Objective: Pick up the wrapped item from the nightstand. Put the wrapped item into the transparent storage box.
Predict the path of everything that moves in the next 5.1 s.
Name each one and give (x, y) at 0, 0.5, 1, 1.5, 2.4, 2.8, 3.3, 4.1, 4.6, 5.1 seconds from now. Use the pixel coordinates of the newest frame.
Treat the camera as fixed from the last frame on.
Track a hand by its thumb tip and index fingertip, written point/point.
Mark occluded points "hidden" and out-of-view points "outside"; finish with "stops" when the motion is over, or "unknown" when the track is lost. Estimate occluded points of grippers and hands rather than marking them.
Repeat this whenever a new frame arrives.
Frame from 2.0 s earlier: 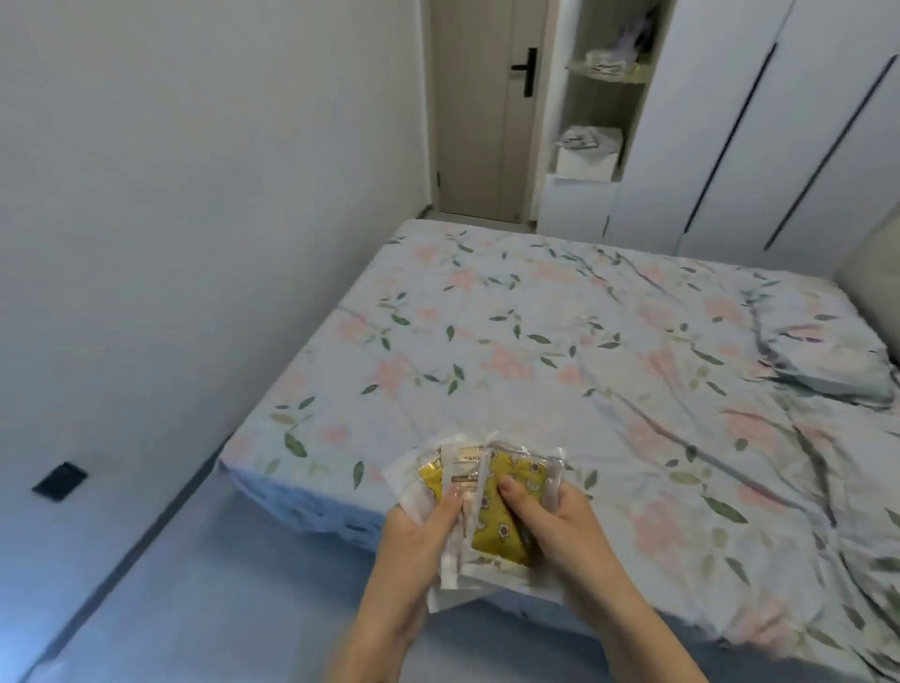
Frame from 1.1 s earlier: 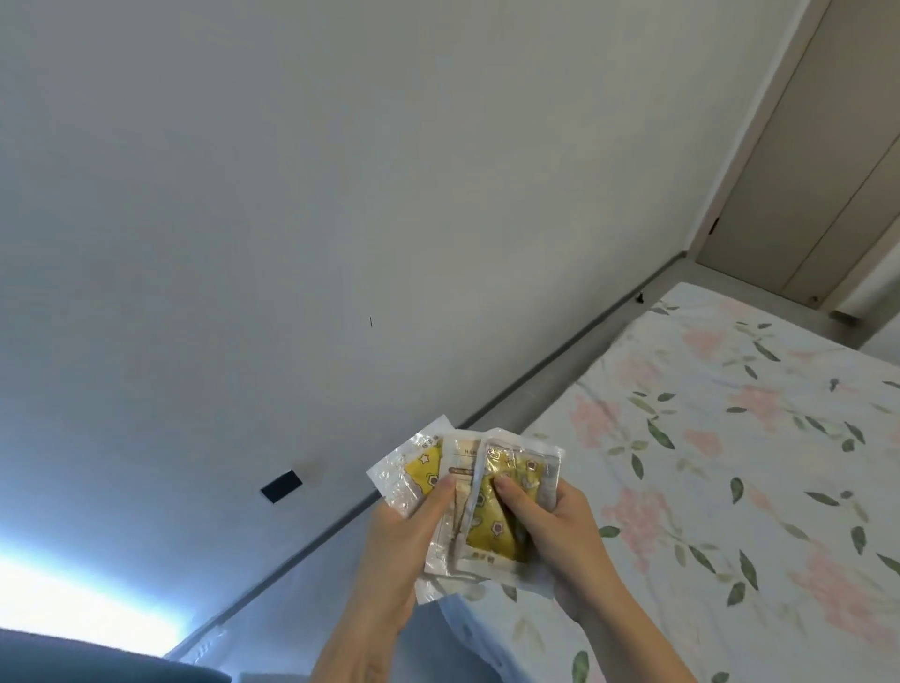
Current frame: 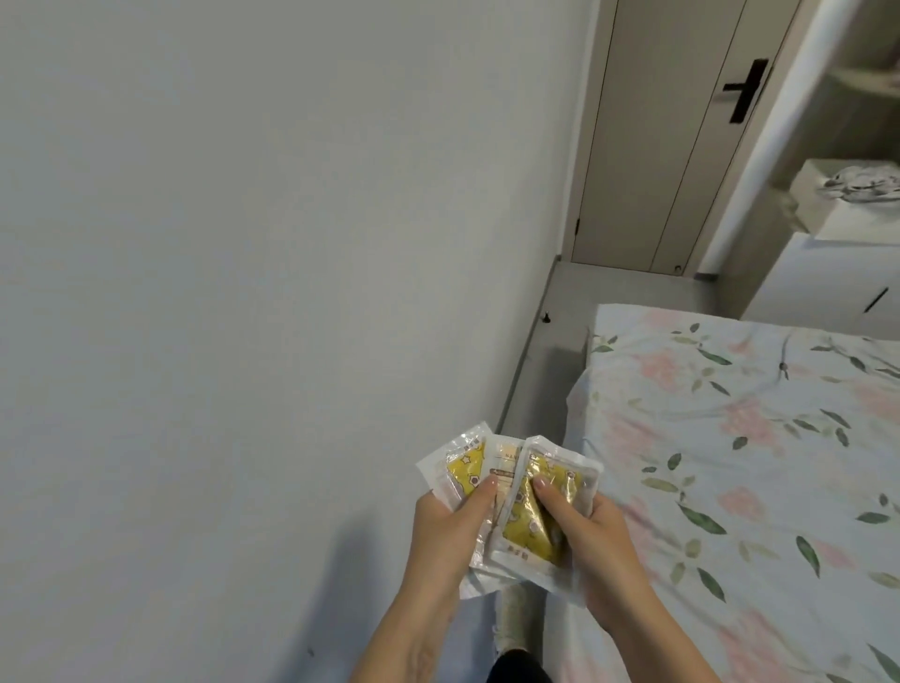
bunch of yellow and white wrapped packets: (513, 507) (592, 238) (585, 159) (624, 113) (751, 62) (862, 54) outside outside outside outside
left hand: (497, 480)/(500, 478) (583, 224)/(583, 225) (580, 150)/(580, 151) (620, 104)/(619, 108) (750, 58)/(751, 56) (866, 50)/(868, 50) outside outside outside outside
right hand: (532, 481)/(521, 484) (607, 222)/(599, 227) (595, 148)/(592, 151) (632, 105)/(629, 107) (760, 56)/(759, 59) (876, 43)/(875, 45) outside outside outside outside

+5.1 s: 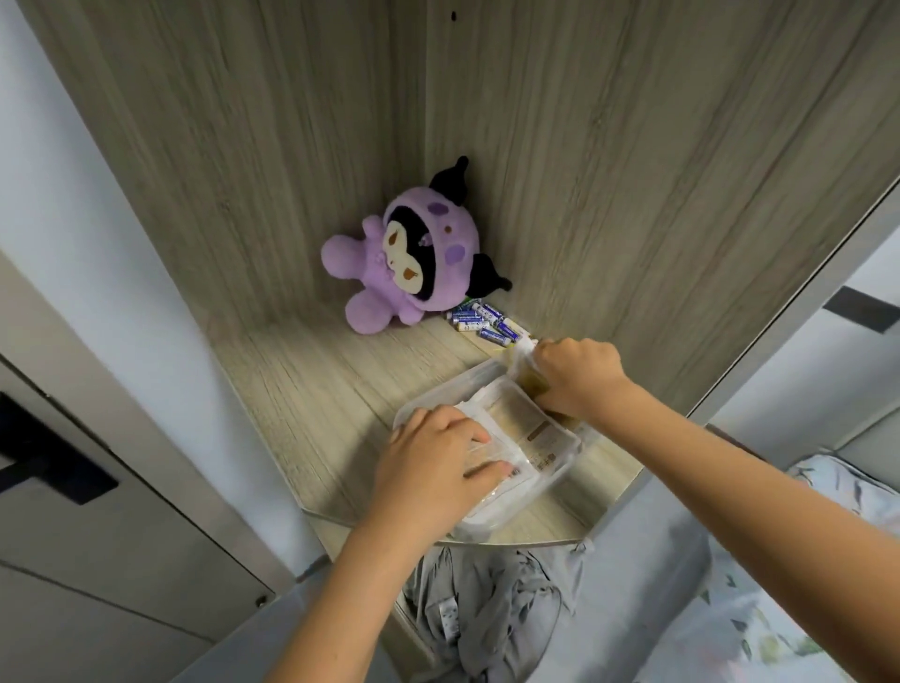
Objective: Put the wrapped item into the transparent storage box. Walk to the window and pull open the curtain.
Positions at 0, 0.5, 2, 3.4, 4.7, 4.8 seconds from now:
bunch of yellow and white wrapped packets: (529, 366) (542, 386) hidden hidden hidden hidden
left hand: (518, 458)/(496, 422) (514, 454)/(492, 422) outside unknown
right hand: (545, 377)/(549, 349) (563, 368)/(562, 366) unknown

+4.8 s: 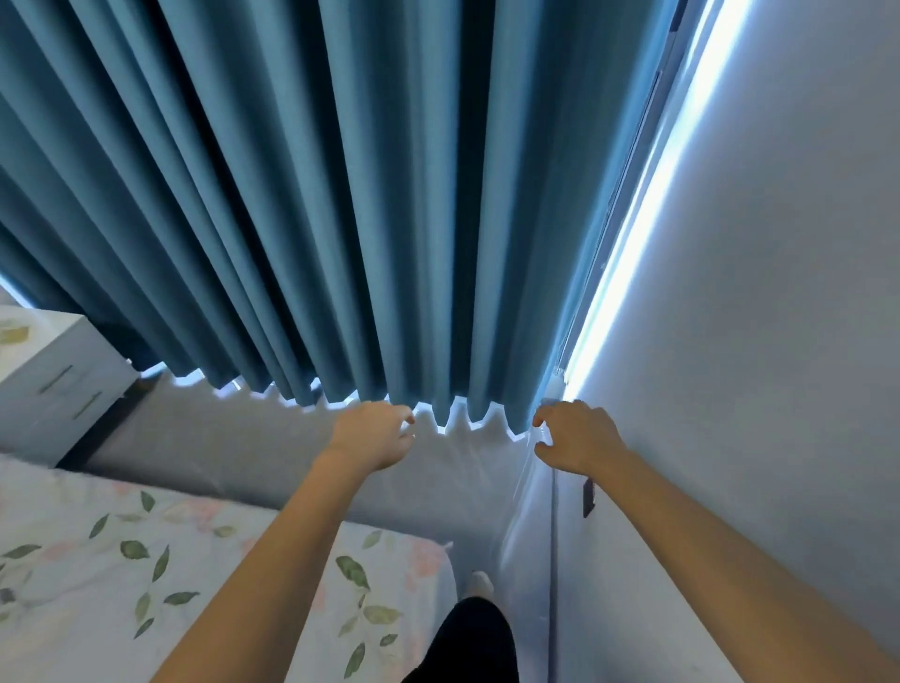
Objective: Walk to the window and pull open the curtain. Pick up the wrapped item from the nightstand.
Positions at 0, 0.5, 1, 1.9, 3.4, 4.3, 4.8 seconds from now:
left hand: (410, 432)/(411, 420) (368, 288)/(373, 290) (219, 275)/(217, 275) outside outside outside outside
right hand: (538, 442)/(534, 421) (432, 268)/(424, 251) (277, 246)/(267, 242) outside (17, 329)/outside outside outside

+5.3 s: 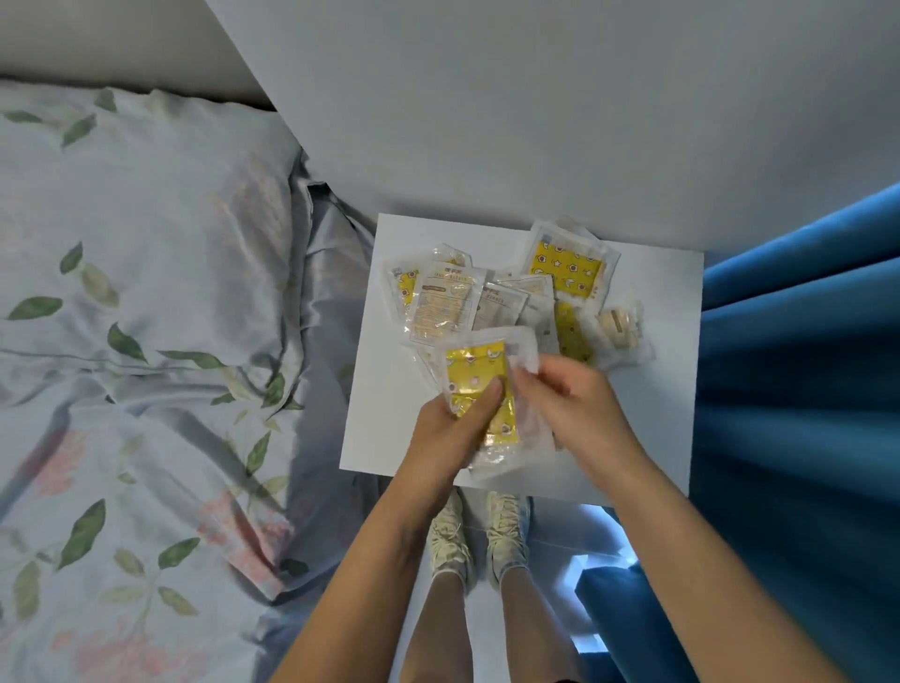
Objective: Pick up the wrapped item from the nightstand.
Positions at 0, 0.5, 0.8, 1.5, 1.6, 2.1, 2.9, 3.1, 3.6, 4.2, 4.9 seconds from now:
yellow patterned wrapped packets: (487, 391) (335, 407) (327, 402) (346, 411) (344, 416) (297, 473) hidden hidden hidden hidden hidden
beige wrapped packets: (443, 301) (444, 292) (490, 284) (461, 314) (458, 316) (462, 401) outside hidden hidden hidden hidden
left hand: (498, 376)/(509, 388) (349, 389)/(362, 392) (341, 383)/(354, 381) (357, 395)/(368, 390) (356, 398)/(367, 393) (320, 441)/(328, 432) unknown
right hand: (515, 361)/(506, 375) (417, 310)/(489, 286) (479, 293)/(502, 277) (442, 344)/(461, 331) (433, 345)/(452, 346) (463, 388)/(449, 356) outside unknown

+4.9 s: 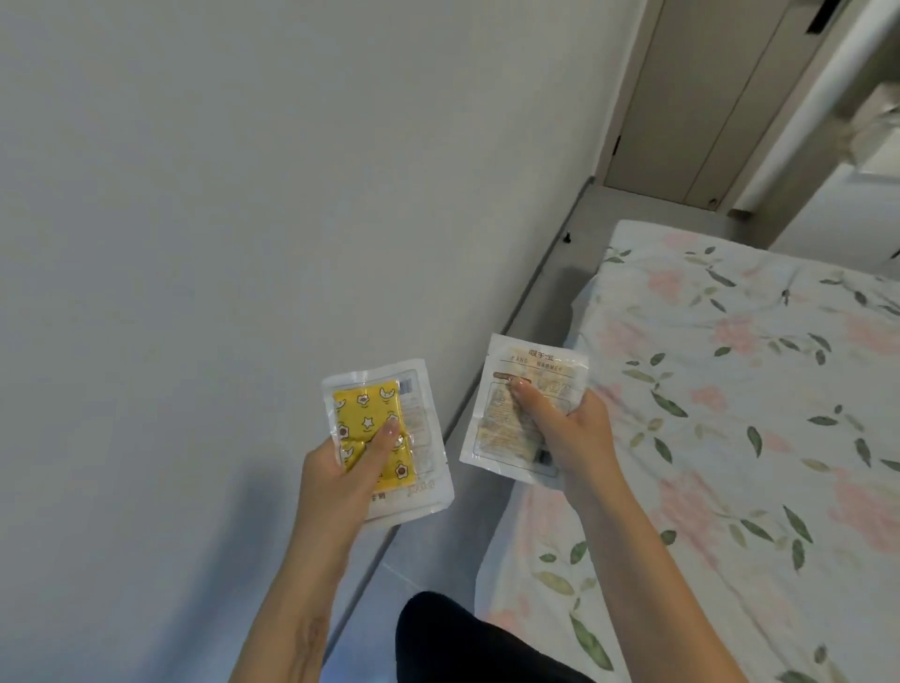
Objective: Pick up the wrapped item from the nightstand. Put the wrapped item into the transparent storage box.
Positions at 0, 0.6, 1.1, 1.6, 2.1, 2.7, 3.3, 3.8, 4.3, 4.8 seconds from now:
yellow patterned wrapped packets: (385, 439) (491, 201) (578, 92) (600, 31) outside outside outside outside outside outside
beige wrapped packets: (525, 408) (577, 246) (665, 147) (663, 65) (713, 28) outside outside outside outside outside
left hand: (392, 414)/(394, 413) (495, 197)/(498, 198) (583, 88)/(584, 87) (603, 28)/(605, 32) outside outside outside outside outside outside
right hand: (514, 377)/(516, 369) (572, 212)/(573, 207) (664, 101)/(663, 101) (661, 28)/(661, 31) outside outside outside outside outside outside

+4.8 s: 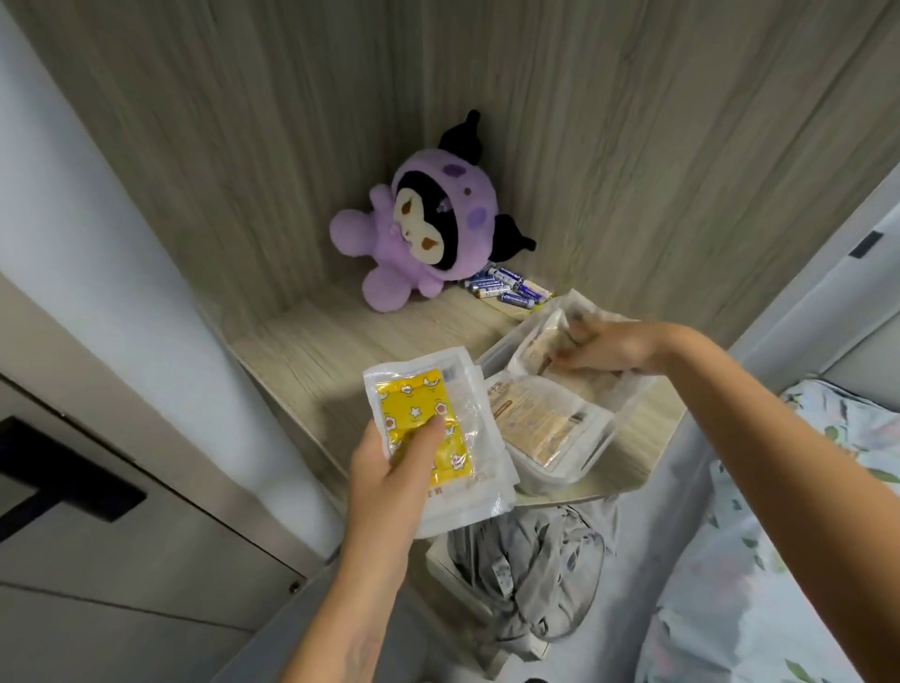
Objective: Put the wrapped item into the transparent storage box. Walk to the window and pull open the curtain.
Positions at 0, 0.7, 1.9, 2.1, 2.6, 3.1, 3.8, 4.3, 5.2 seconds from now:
yellow patterned wrapped packets: (439, 437) (555, 390) (522, 414) (522, 411) (523, 408) (562, 453) hidden hidden hidden
left hand: (439, 412)/(442, 402) (560, 391)/(546, 363) (583, 457)/(553, 442) (565, 443)/(547, 441) (537, 453)/(539, 441) outside unknown
right hand: (545, 357)/(551, 331) (549, 366)/(558, 367) (550, 440)/(527, 391) (544, 441)/(521, 396) (596, 434)/(605, 375) outside unknown

